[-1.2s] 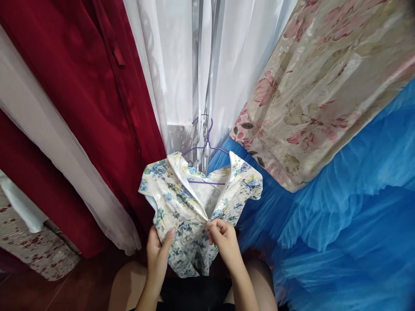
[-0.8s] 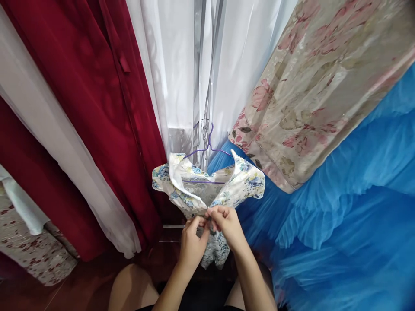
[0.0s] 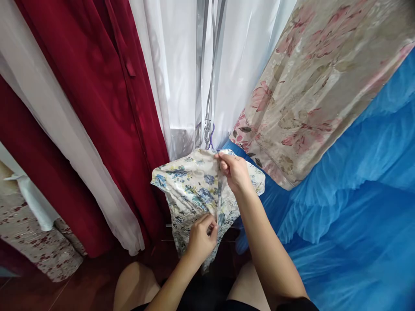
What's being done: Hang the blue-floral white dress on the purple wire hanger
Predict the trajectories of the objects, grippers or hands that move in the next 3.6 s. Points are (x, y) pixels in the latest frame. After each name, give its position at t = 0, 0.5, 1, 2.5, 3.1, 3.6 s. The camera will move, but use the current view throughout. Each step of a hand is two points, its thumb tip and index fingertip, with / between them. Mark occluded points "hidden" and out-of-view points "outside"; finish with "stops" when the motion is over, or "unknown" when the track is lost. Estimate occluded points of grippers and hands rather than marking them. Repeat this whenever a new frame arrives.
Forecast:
blue-floral white dress: (202, 197) (207, 207) (201, 193) (214, 246) (192, 206) (209, 201)
left hand: (216, 227)/(216, 232) (212, 170)/(214, 173) (159, 146)/(160, 146) (196, 234)/(194, 237) (171, 165)/(177, 162) (187, 159)/(188, 158)
right hand: (219, 153)/(221, 164) (216, 176)/(216, 184) (206, 190)/(210, 200) (224, 231)/(229, 235) (227, 174)/(223, 166) (251, 173)/(255, 158)

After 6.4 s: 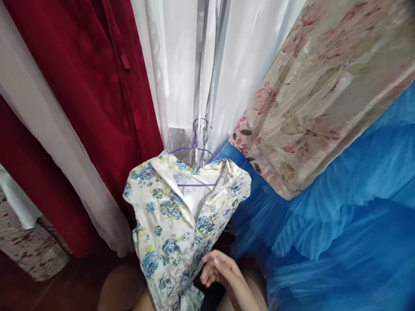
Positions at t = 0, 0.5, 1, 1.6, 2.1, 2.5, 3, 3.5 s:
blue-floral white dress: hidden (175, 214) (184, 207) (183, 219) (178, 201) (197, 225) (207, 247) (220, 215)
right hand: (216, 256)/(204, 261) (192, 220)/(192, 232) (187, 213)/(186, 225) (194, 176)/(191, 184) (184, 196)/(183, 207) (197, 222)/(201, 225) (212, 214)/(208, 218) (236, 160)/(239, 162)

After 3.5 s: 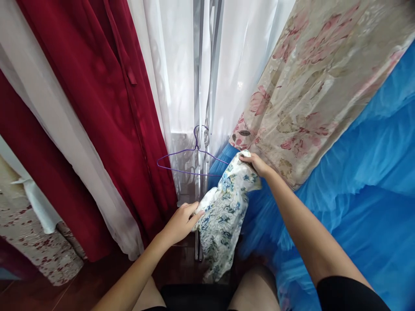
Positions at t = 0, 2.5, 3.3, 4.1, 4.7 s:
blue-floral white dress: (224, 212) (206, 213) (195, 217) (208, 207) (201, 206)
purple wire hanger: (196, 161) (212, 151) (208, 166) stops
left hand: (202, 211)/(196, 219) (162, 196)/(179, 191) (188, 235)/(187, 227) (213, 234)/(212, 232) (209, 234)/(209, 240)
right hand: (237, 160)/(240, 161) (268, 170)/(263, 176) (202, 221)/(202, 237) (211, 226)/(207, 238) (210, 221)/(204, 228)

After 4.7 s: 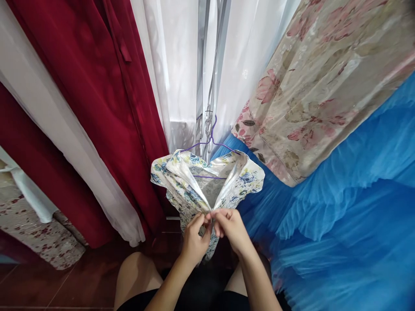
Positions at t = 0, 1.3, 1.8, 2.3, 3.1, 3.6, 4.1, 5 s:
blue-floral white dress: (202, 197) (202, 196) (230, 227) (226, 236) (207, 197) (215, 201) (207, 207) (217, 226)
left hand: (211, 224)/(210, 230) (156, 169)/(155, 177) (232, 200)/(234, 204) (201, 233)/(192, 230) (189, 158)/(187, 152) (171, 155)/(172, 156) (159, 166)/(161, 168) unknown
right hand: (212, 212)/(206, 219) (207, 192)/(204, 199) (227, 216)/(224, 211) (234, 205)/(235, 204) (242, 176)/(249, 160) (254, 174)/(250, 180) (264, 166)/(246, 170) (259, 288)/(235, 257)

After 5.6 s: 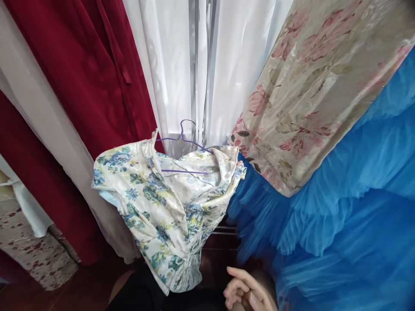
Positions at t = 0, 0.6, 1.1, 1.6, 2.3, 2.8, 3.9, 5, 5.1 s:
blue-floral white dress: hidden hidden (183, 214) (185, 216) (185, 212) (186, 213) (191, 204) (185, 198) (190, 201)
right hand: (252, 296)/(229, 270) (222, 269)/(208, 262) (194, 221)/(200, 234) (204, 223)/(205, 240) (192, 221)/(196, 230) (195, 224)/(198, 232) (195, 169)/(195, 176) (189, 197)/(194, 204) (187, 201)/(192, 207)

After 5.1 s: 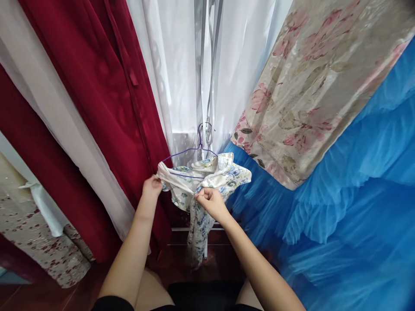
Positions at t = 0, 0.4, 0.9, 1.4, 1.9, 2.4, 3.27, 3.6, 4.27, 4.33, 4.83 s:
blue-floral white dress: (200, 197) (214, 213) (215, 243) (230, 219) (210, 208) (203, 199) (214, 193) (160, 246) (205, 211) (207, 209) (196, 208)
purple wire hanger: (198, 159) (198, 159) (198, 159) (198, 159) (198, 159) (203, 154) (195, 145) (150, 189) (231, 151) (229, 147) (208, 155)
right hand: (197, 196)/(202, 202) (226, 208)/(225, 215) (217, 225)/(216, 229) (251, 175)/(255, 179) (228, 166)/(221, 161) (228, 166)/(223, 165) (253, 141)/(242, 145) (205, 250)/(190, 226) (267, 171)/(262, 170) (264, 164)/(259, 163) (247, 163)/(242, 161)

